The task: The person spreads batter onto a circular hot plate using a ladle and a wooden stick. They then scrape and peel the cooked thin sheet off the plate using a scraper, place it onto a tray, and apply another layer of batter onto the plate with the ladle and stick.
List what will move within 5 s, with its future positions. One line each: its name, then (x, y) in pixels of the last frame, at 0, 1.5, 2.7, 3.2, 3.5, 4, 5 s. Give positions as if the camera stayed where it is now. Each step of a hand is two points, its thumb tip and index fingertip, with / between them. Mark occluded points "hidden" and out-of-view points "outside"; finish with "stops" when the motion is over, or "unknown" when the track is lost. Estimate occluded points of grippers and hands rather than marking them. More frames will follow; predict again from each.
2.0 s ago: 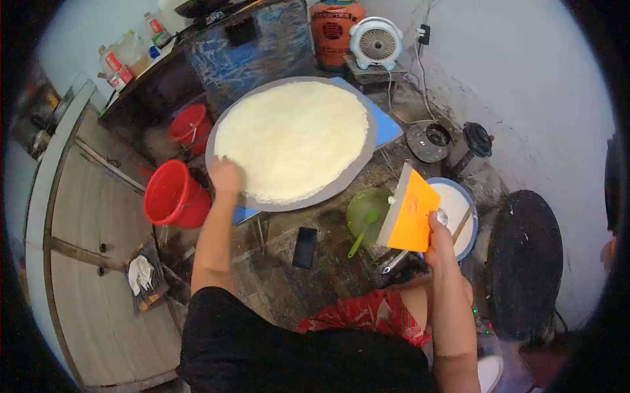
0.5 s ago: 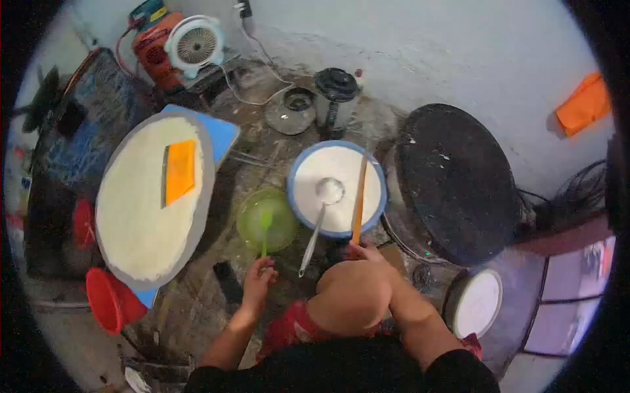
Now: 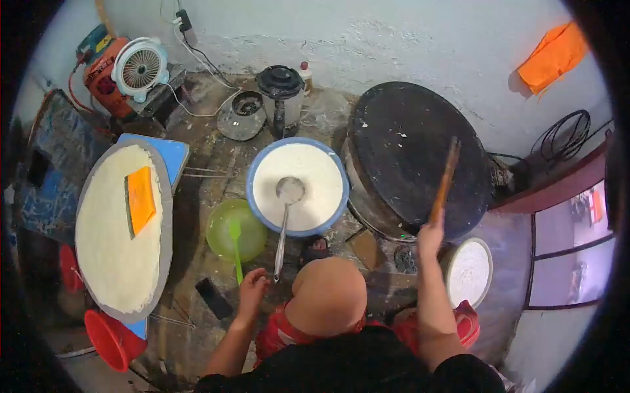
long flat wooden stick: (444, 185) (276, 230) (271, 223) (330, 225) (357, 233) (393, 199) (398, 195)
green plastic spatula: (237, 251) (239, 246) (229, 251) (238, 245) (236, 241) (307, 187) (321, 174)
left hand: (264, 278)/(264, 270) (240, 268)/(243, 271) (232, 278)/(228, 276) (244, 272)/(234, 260) (241, 261)/(238, 260) (303, 210)/(309, 215) (321, 196)/(320, 202)
right hand: (423, 221)/(433, 202) (307, 239)/(293, 228) (308, 230)/(303, 225) (384, 263)/(380, 264) (408, 281)/(404, 282) (426, 266)/(421, 265) (430, 269)/(427, 267)

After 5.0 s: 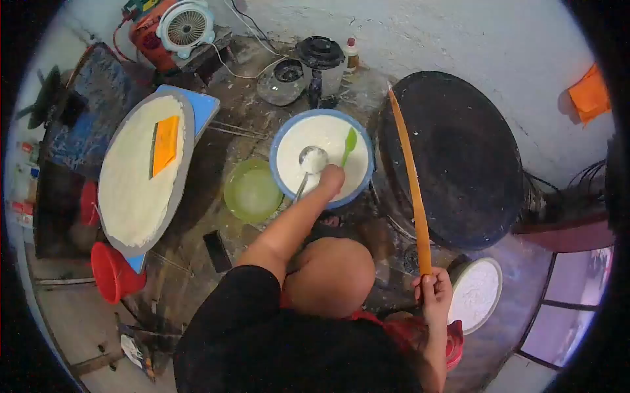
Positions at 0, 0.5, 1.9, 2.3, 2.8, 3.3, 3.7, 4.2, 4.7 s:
long flat wooden stick: (414, 185) (410, 183) (382, 198) (377, 199) (371, 199) (364, 203) (367, 200) (367, 200) (381, 193)
green plastic spatula: (348, 150) (350, 153) (218, 226) (221, 226) (224, 220) (225, 236) (218, 218) (250, 219) (269, 211)
left hand: (341, 172)/(340, 178) (346, 169)/(346, 176) (232, 242)/(234, 246) (232, 241)/(232, 244) (232, 233)/(231, 239) (223, 252)/(222, 253) (218, 237)/(217, 240) (257, 221)/(254, 223) (301, 194)/(306, 200)
right hand: (428, 276)/(426, 272) (423, 273)/(420, 270) (407, 278)/(407, 275) (402, 278)/(403, 276) (400, 278)/(402, 275) (397, 280)/(397, 277) (399, 279)/(399, 276) (399, 277)/(398, 275) (408, 276)/(408, 272)

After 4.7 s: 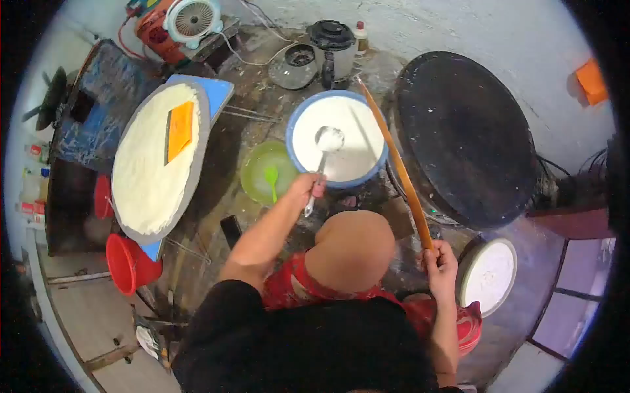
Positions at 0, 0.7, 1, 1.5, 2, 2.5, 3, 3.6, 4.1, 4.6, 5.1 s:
long flat wooden stick: (400, 167) (415, 166) (417, 167) (425, 170) (416, 182) (396, 210) (384, 202) (388, 200) (413, 191) (423, 188) (421, 190)
metal ladle: (321, 168) (324, 166) (336, 152) (317, 149) (346, 146) (314, 167) (305, 166) (309, 153) (324, 169) (326, 142) (331, 173)
left hand: (318, 173)/(324, 179) (314, 173)/(310, 175) (322, 167)/(320, 165) (306, 162)/(304, 162) (339, 160)/(336, 161) (306, 182)/(308, 188) (298, 184)/(301, 192) (304, 180)/(300, 177) (310, 179)/(306, 180) (319, 164)/(317, 165) (320, 183)/(321, 186)
right hand: (429, 251)/(429, 247) (438, 258)/(439, 251) (440, 258)/(441, 251) (443, 258)/(444, 252) (437, 253)/(437, 242) (419, 251)/(419, 237) (405, 238)/(406, 225) (417, 243)/(413, 226) (441, 255)/(440, 238) (446, 258)/(448, 239) (445, 260)/(447, 241)

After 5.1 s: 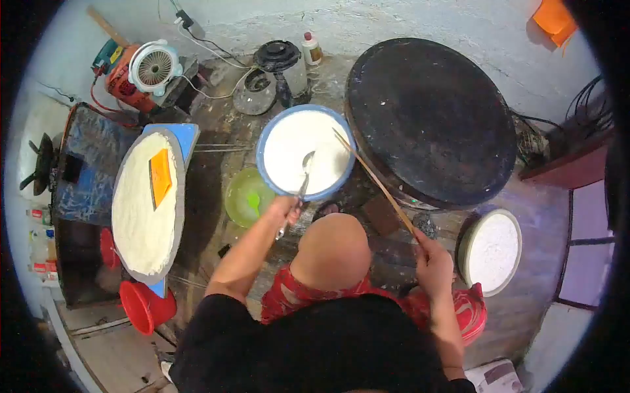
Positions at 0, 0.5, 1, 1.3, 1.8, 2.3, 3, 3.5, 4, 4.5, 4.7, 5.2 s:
long flat wooden stick: (380, 186) (377, 179) (376, 182) (375, 172) (391, 157) (407, 175) (423, 145) (431, 118) (414, 122) (411, 127) (418, 97) (396, 103)
metal ladle: (303, 187) (291, 162) (300, 184) (293, 189) (262, 159) (274, 195) (310, 77) (369, 89) (372, 97) (376, 54) (375, 34) (319, 101)
left hand: (292, 199)/(294, 202) (281, 189)/(280, 185) (291, 202)/(291, 204) (283, 197)/(292, 202) (250, 185)/(266, 183) (270, 211)/(274, 211) (299, 92)/(314, 95) (374, 104)/(377, 96) (377, 118)/(370, 103) (370, 58)/(381, 54) (368, 42)/(382, 35) (308, 125)/(324, 112)
right hand: (421, 250)/(419, 231) (420, 250)/(418, 233) (417, 248)/(416, 231) (417, 244)/(419, 228) (412, 246)/(416, 237) (427, 255)/(427, 253) (449, 225)/(453, 211) (457, 181)/(460, 158) (438, 165)/(437, 146) (446, 174)/(439, 150) (446, 143)/(439, 121) (432, 137)/(429, 118)

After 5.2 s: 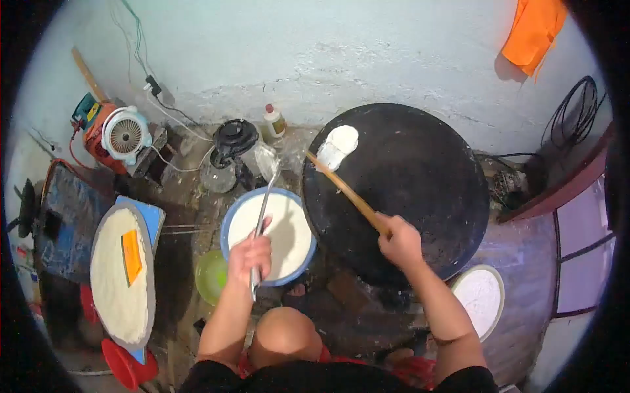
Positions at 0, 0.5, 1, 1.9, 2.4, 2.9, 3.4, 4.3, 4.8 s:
long flat wooden stick: (349, 194) (383, 159) (366, 166) (417, 153) (381, 168) (428, 148) (443, 169) (466, 182) (463, 180)
metal ladle: (264, 208) (260, 254) (260, 256) (260, 255) (261, 253) (263, 253) (261, 252) (237, 260) (246, 269)
left hand: (254, 234)/(268, 220) (253, 271)/(262, 262) (256, 271)/(262, 262) (256, 270)/(263, 262) (257, 268)/(263, 260) (256, 269)/(263, 262) (256, 266)/(262, 259) (233, 273)/(240, 264) (238, 287)/(247, 277)
right hand: (389, 225)/(386, 206) (403, 206)/(402, 188) (389, 201)/(390, 182) (423, 195)/(428, 175) (401, 209)/(405, 186) (425, 185)/(433, 169) (431, 212)/(446, 190) (474, 205)/(472, 195) (464, 203)/(460, 195)

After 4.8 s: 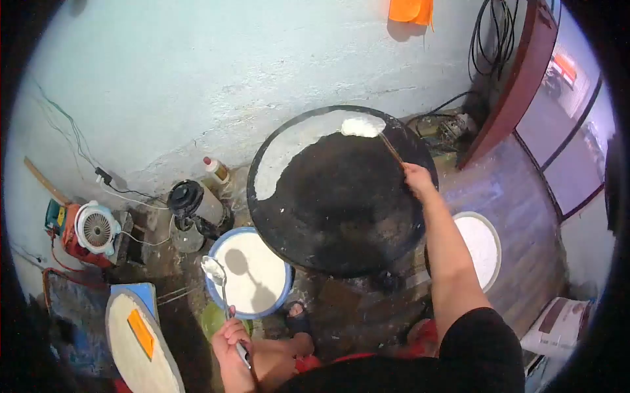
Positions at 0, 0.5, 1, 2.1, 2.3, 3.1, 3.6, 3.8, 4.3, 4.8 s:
long flat wooden stick: (392, 150) (361, 168) (388, 167) (323, 199) (312, 224) (276, 234) (273, 265) (273, 252) (296, 276) (294, 281)
metal ladle: (225, 304) (224, 303) (223, 305) (219, 309) (219, 310) (212, 315) (208, 316) (208, 319) stops
left hand: (226, 321)/(229, 309) (224, 318)/(229, 307) (223, 317)/(228, 308) (218, 320)/(224, 312) (217, 321)/(223, 312) (211, 326)/(217, 316) stops
right hand: (401, 170)/(396, 165) (383, 185)/(379, 179) (398, 198)/(396, 189) (354, 225)/(350, 216) (352, 241)/(346, 231) (306, 288)/(304, 265) (281, 306)/(284, 277) (277, 286)/(280, 259) (294, 313)/(304, 285) (307, 313)/(311, 289)

